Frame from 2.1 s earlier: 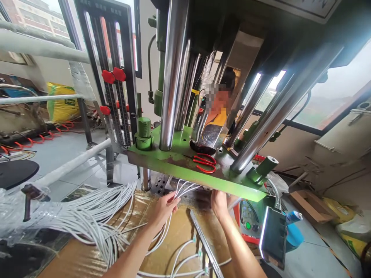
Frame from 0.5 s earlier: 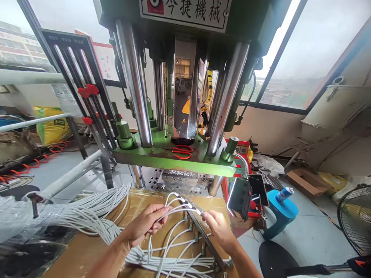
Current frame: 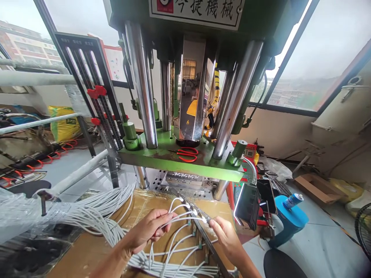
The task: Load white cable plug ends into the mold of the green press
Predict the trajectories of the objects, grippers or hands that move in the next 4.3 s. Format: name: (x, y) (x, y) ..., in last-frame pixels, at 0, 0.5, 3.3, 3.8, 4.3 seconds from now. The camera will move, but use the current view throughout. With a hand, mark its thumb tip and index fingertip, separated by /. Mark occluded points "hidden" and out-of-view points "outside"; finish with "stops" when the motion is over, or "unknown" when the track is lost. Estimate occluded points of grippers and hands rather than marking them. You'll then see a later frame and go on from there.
long metal fixture bar with pins: (196, 210) (198, 211) (202, 202) (202, 202) hidden
bunch of white cables with plug ends: (183, 253) (183, 253) hidden (183, 198) (184, 201)

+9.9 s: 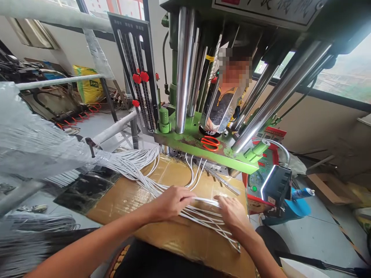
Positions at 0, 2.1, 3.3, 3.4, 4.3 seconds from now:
long metal fixture bar with pins: (224, 181) hidden (208, 201) stops
bunch of white cables with plug ends: (203, 201) (188, 220) (193, 216) stops
left hand: (194, 203)/(192, 212) (198, 223)/(203, 223) (203, 217)/(204, 222) (202, 212)/(202, 218) (197, 210)/(204, 213)

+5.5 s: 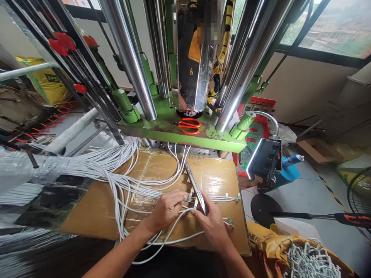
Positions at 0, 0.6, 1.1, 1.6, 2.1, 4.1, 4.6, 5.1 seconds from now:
long metal fixture bar with pins: (195, 188) (196, 187) (196, 187) (197, 188) (197, 188) (207, 185) stops
bunch of white cables with plug ends: (180, 159) (180, 159) (180, 159) (180, 159) (180, 159) (176, 145) (172, 143) (160, 141)
bunch of white cables with plug ends: (178, 207) (178, 206) (177, 205) (177, 204) (174, 200) (181, 194) stops
left hand: (181, 200)/(191, 200) (185, 196)/(187, 193) (185, 189)/(190, 187) (184, 186)/(191, 184) (178, 176)/(179, 170) (186, 152)/(184, 142) (173, 143)/(179, 143) (166, 144)/(173, 147)

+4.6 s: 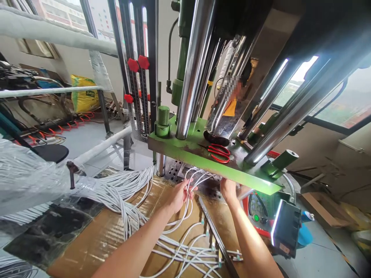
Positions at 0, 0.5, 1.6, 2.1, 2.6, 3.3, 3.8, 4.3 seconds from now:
long metal fixture bar with pins: (215, 234) (215, 234) (215, 234) (215, 234) (214, 233) (210, 193) hidden hidden
long metal fixture bar with pins: (207, 174) (207, 178) (233, 225) (231, 213) (238, 223) stops
bunch of white cables with plug ends: (193, 183) (185, 181) (204, 256) (131, 197) (141, 182) hidden hidden hidden
bunch of white cables with plug ends: (191, 244) (191, 244) (191, 244) (191, 244) (194, 247) (193, 212) (194, 200) (194, 190)
left hand: (188, 179)/(193, 180) (184, 181)/(189, 184) (203, 265)/outside (134, 188)/(138, 189) (155, 170)/(152, 162) (193, 189)/(193, 174) unknown

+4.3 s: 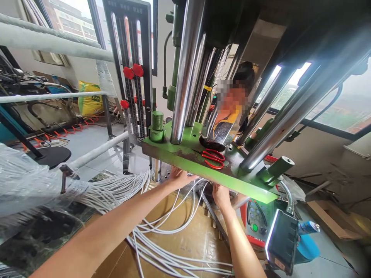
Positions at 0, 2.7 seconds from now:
left hand: (195, 176)/(193, 170) (186, 189)/(187, 188)
right hand: (213, 181)/(210, 177) (200, 174)/(203, 168)

